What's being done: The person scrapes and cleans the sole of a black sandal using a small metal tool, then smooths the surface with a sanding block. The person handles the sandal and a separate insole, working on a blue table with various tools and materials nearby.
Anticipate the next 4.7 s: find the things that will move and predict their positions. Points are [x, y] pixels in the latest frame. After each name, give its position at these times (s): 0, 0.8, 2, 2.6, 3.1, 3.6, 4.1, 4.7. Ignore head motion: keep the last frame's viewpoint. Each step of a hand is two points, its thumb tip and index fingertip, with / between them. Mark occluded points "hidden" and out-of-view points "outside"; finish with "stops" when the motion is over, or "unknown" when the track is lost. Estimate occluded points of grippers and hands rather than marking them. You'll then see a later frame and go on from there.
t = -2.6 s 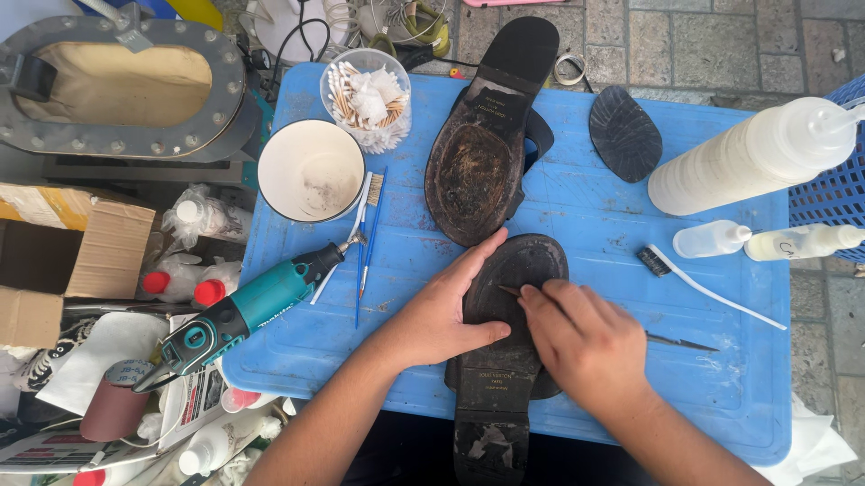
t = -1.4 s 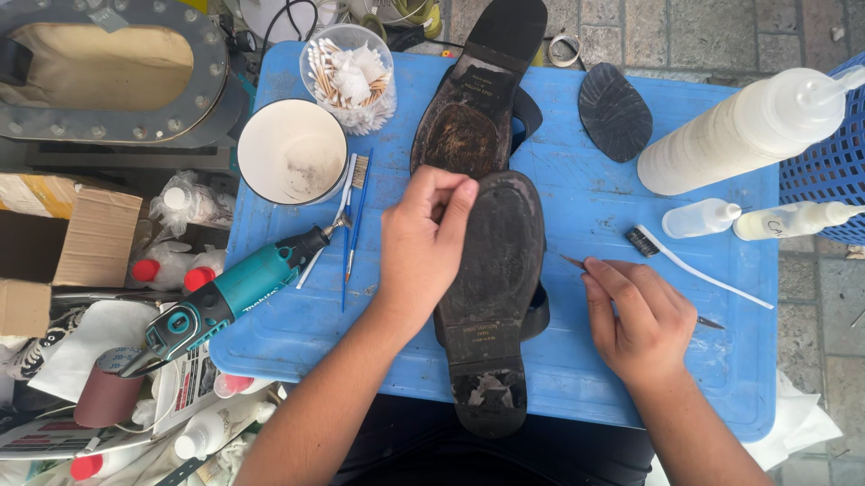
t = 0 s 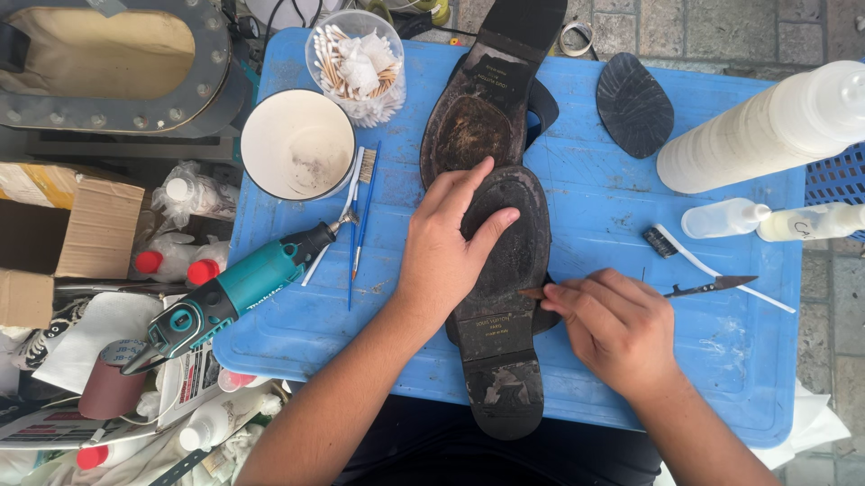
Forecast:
black sandal with scuffed heel: [497, 300] [544, 289] [553, 300] stops
thin double-ended metal blade tool: [662, 293] [670, 298] [668, 289] [675, 293] [688, 305] [695, 304] [684, 315] [682, 322]
left hand: [516, 211]/[490, 158] [466, 281]/[422, 235] [530, 360]/[530, 241] stops
right hand: [552, 297]/[555, 293] [578, 284]/[589, 276] [576, 289]/[585, 282] [570, 289]/[581, 282] [576, 299]/[587, 292] [577, 293]/[589, 286] [576, 297]/[588, 292] [575, 308]/[586, 301]

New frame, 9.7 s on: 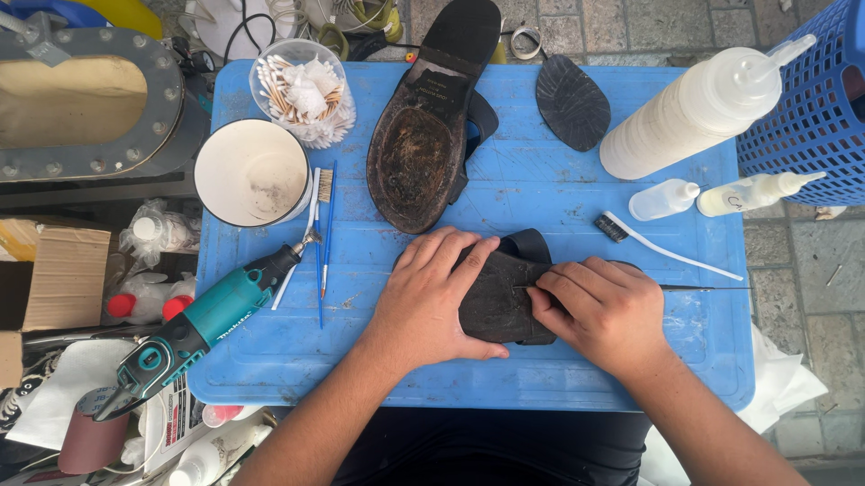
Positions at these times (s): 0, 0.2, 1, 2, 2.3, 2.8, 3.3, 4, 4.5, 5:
thin double-ended metal blade tool: [635, 286] [636, 291] [643, 304] [637, 293] stops

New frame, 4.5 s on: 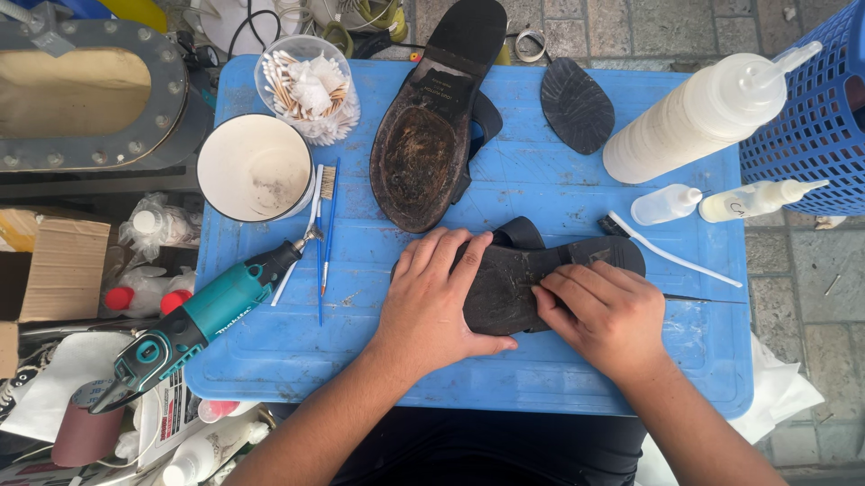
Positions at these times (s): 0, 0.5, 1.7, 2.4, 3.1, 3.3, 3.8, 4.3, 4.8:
black sandal with scuffed heel: [518, 283] [517, 283] [520, 283] [535, 279] [521, 286] stops
thin double-ended metal blade tool: [638, 293] [636, 293] [642, 279] [641, 294] [636, 307] [635, 321] [631, 363] [644, 349] [633, 365]
white toothbrush with black bristles: [665, 254] [665, 254] [665, 254] [665, 254] [665, 254] [665, 254] [658, 243] [638, 238] [635, 235]
left hand: [512, 349]/[485, 235] [511, 352]/[484, 237] [525, 369]/[512, 344] [544, 318]/[529, 288] [517, 357]/[499, 236] [515, 351]/[498, 238] [534, 349]/[481, 243] [543, 340]/[475, 261] [546, 336]/[470, 267]
right hand: [538, 287]/[549, 282] [541, 301]/[549, 294] [580, 270]/[591, 267] [562, 298]/[569, 289] [560, 327]/[551, 308] [556, 333]/[552, 315] [553, 332]/[556, 315] [553, 311]/[568, 313] [550, 314]/[563, 316]

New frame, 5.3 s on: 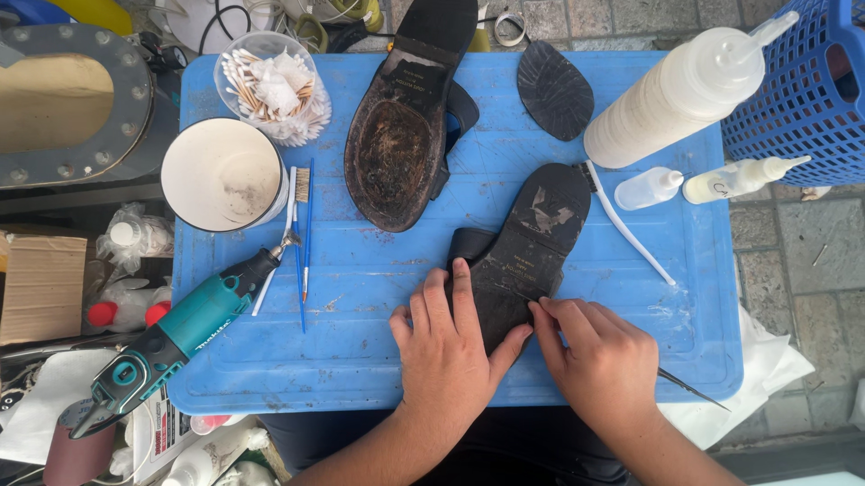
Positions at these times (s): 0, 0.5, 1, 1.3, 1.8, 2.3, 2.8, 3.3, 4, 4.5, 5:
black sandal with scuffed heel: [512, 274] [508, 274] [506, 272] [506, 272] [522, 266] [514, 272] [501, 281] [499, 283] [495, 284] [497, 291] [492, 292]
thin double-ended metal blade tool: [627, 352] [659, 312] [661, 308] [642, 326] [621, 305] [748, 299] [788, 169] [754, 111] [687, 216] [630, 304] [608, 278]
small yellowish glue bottle: [731, 180] [731, 180] [731, 180] [731, 180] [767, 233] [716, 249] [723, 153] hidden hidden hidden hidden
left hand: [529, 334]/[456, 267] [509, 334]/[459, 252] [555, 343]/[554, 336] [531, 333]/[525, 328] [529, 312]/[518, 287] [508, 353]/[493, 250] [492, 367]/[496, 259] [494, 365]/[499, 260] [499, 361]/[478, 247] [489, 369]/[484, 255] [481, 368]/[485, 258]
right hand: [537, 308]/[550, 312] [719, 243]/[756, 218] [736, 264]/[766, 269] [697, 291]/[740, 292] [553, 315]/[558, 293] [688, 283]/[738, 263] [733, 151]/[761, 144] [702, 99]/[731, 86] [827, 233]/[838, 213] [536, 326]/[536, 311] [515, 303]/[516, 290]

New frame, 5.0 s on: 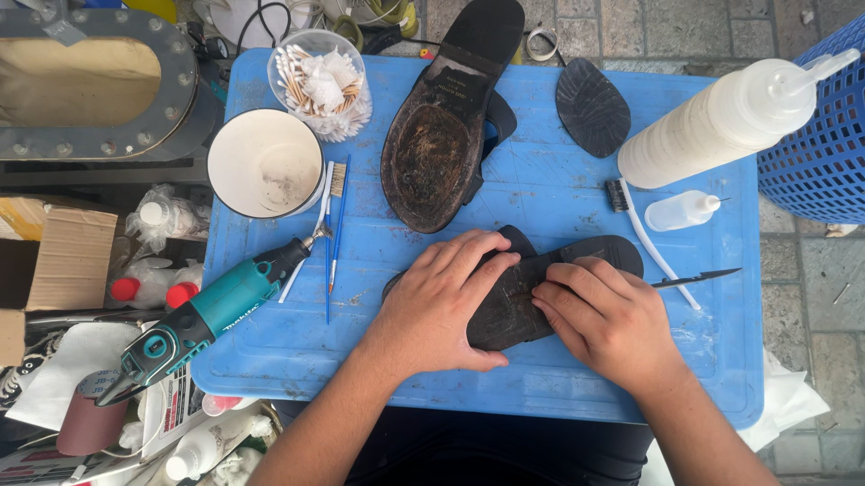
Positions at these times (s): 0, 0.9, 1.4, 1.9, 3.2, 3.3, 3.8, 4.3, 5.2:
thin double-ended metal blade tool: [635, 286] [636, 298] [637, 305] [633, 308] [633, 305] [633, 305] [628, 305] [634, 303] [635, 308]
right hand: [540, 304]/[543, 291] [531, 305]/[539, 298] [535, 313]/[541, 306] [538, 326]/[545, 316] [541, 311]/[545, 305] [539, 314]/[542, 308] [543, 318]/[541, 307] [533, 318]/[534, 305] [529, 312]/[537, 305]

